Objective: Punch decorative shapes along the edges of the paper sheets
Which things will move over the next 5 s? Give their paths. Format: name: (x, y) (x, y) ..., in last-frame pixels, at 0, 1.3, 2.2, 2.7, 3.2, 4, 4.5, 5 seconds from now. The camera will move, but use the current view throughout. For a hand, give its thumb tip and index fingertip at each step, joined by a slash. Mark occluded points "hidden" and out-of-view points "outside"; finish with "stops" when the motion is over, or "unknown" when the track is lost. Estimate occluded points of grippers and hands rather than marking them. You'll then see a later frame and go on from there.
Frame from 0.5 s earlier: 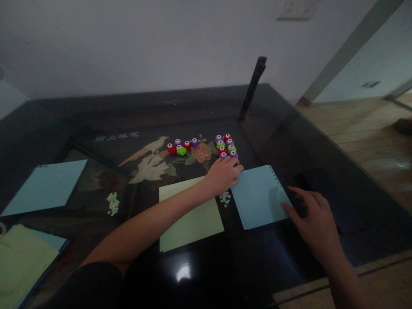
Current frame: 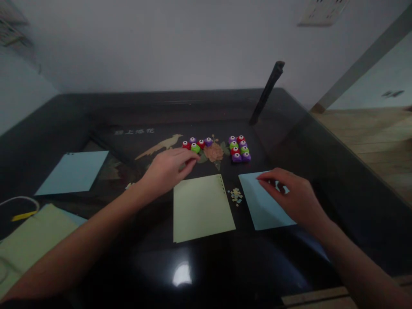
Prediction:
light green paper sheet: (202, 206) (199, 208) (198, 198) (196, 197) (194, 195) (195, 196) (196, 196) (208, 210)
purple craft punch: (209, 142) (209, 142) (209, 142) (209, 142) (209, 142) (209, 142) (227, 151) (246, 192)
left hand: (194, 162)/(198, 161) (185, 197)/(187, 185) (185, 191)/(185, 197) (183, 190)/(184, 196) (182, 188)/(182, 192) (182, 189)/(181, 196) (181, 190)/(181, 196) (195, 201)/(191, 208)
right hand: (262, 182)/(258, 181) (219, 191)/(221, 189) (217, 180)/(223, 182) (219, 167)/(222, 175) (205, 142)/(207, 134) (209, 145)/(207, 140) (223, 160)/(221, 149) (244, 200)/(236, 185)

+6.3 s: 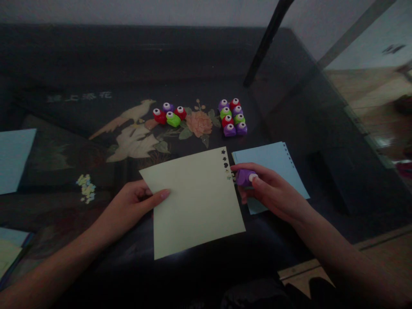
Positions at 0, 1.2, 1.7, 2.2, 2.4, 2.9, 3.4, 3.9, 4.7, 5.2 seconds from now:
purple craft punch: (247, 178) (241, 183) (240, 184) (233, 189) stops
right hand: (246, 177)/(232, 169) (237, 185)/(235, 182) (238, 186)/(235, 184) (228, 199)/(230, 187) stops

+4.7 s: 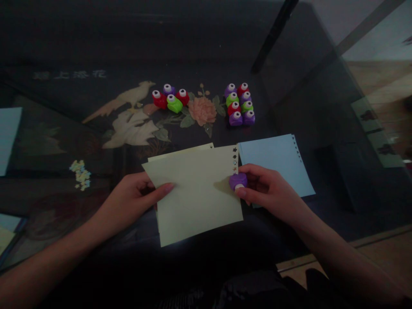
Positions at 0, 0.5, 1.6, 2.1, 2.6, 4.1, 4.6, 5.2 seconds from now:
light green paper sheet: (196, 193) (197, 193) (197, 193) (197, 195) (198, 194) (202, 189) (200, 183) (199, 184)
purple craft punch: (238, 182) (238, 181) (238, 182) (239, 183) (239, 181) (241, 176) (252, 170) (255, 158)
left hand: (175, 186)/(169, 196) (175, 186)/(169, 197) (176, 187)/(171, 195) (175, 187)/(171, 196) (177, 189)/(171, 198) (175, 185)/(168, 197) (172, 181)/(165, 193) (174, 181)/(174, 184)
right hand: (231, 192)/(232, 179) (232, 192)/(232, 179) (232, 191)/(234, 181) (231, 191)/(236, 184) (232, 189)/(235, 182) (234, 184)/(233, 172) (247, 176)/(243, 167) (251, 163)/(245, 153)

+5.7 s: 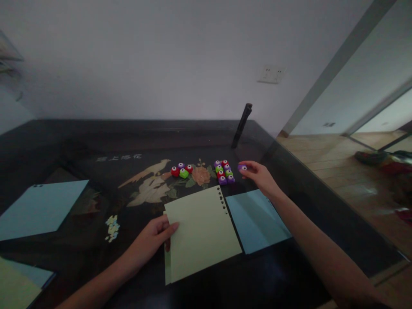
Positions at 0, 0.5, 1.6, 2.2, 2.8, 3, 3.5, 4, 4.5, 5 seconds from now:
light green paper sheet: (200, 232) (198, 227) (201, 215) (260, 211) (257, 219) (259, 219) (258, 217) (259, 216) (252, 213) (252, 213)
purple craft punch: (243, 168) hidden (232, 163) stops
left hand: (184, 224)/(183, 230) (181, 219)/(182, 223) (176, 209)/(174, 195) (234, 190)/(239, 186) (233, 199)/(235, 189) (232, 197)/(234, 189) (229, 226)/(232, 222) (229, 226)/(235, 222) (202, 207)/(208, 204) (171, 225)/(172, 201)

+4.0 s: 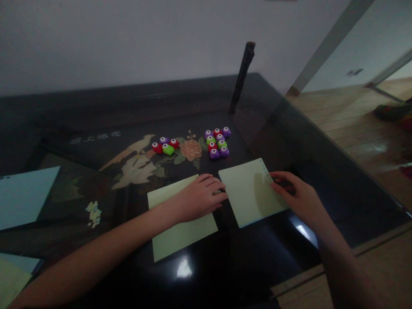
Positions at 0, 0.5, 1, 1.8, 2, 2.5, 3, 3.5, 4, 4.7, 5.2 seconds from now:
light green paper sheet: (253, 191) (232, 181) stops
light green paper sheet: (183, 228) (183, 228) (183, 228) (178, 212) (177, 212) (171, 213) (173, 200) (170, 200) (160, 202) (159, 203) (176, 217)
green craft punch: (168, 149) (168, 149) (168, 149) (168, 149) (168, 149) (168, 149) (168, 149) (168, 149) (168, 149) (175, 141) (223, 185)
left hand: (220, 203)/(227, 198) (187, 187)/(195, 182) (156, 207)/(154, 182) (162, 215)/(158, 186) (160, 213)/(155, 190) (151, 202)/(153, 201) (158, 196)/(156, 206) (153, 198)/(156, 201) (147, 204)/(151, 201) (147, 201)/(149, 202) (158, 212)/(156, 221)
right hand: (273, 184)/(270, 176) (275, 180)/(271, 173) (204, 186)/(197, 172) (202, 195)/(194, 179) (205, 193)/(197, 183) (196, 188)/(200, 182) (197, 177)/(200, 170) (200, 167)/(198, 165) (169, 149)/(170, 145) (172, 145)/(172, 140) (217, 193)/(213, 182)

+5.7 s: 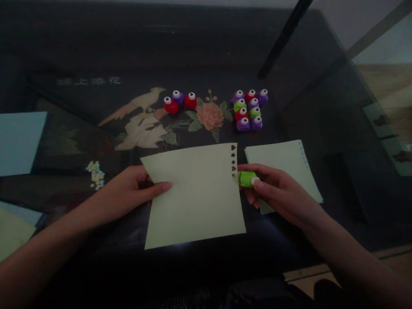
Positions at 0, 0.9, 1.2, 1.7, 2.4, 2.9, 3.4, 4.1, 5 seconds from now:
light green paper sheet: (194, 195) (196, 199) (198, 198) (199, 199) (199, 199) (200, 199) (206, 196) (210, 189) (211, 186)
green craft punch: (248, 179) (246, 185) (245, 187) (243, 186) (243, 186) (244, 185) (248, 182) (249, 177) (248, 175)
left hand: (172, 187)/(167, 195) (174, 191)/(168, 198) (176, 192)/(174, 197) (175, 191)/(171, 195) (176, 192)/(172, 197) (178, 191)/(175, 195) (185, 189)/(180, 194) (189, 183)/(187, 185) (190, 183)/(189, 181)
right hand: (246, 182)/(233, 170) (242, 194)/(235, 178) (239, 198)/(236, 180) (238, 196)/(236, 179) (236, 196)/(235, 182) (237, 195)/(236, 182) (241, 189)/(241, 181) (242, 183)/(244, 176) (240, 180)/(242, 174)

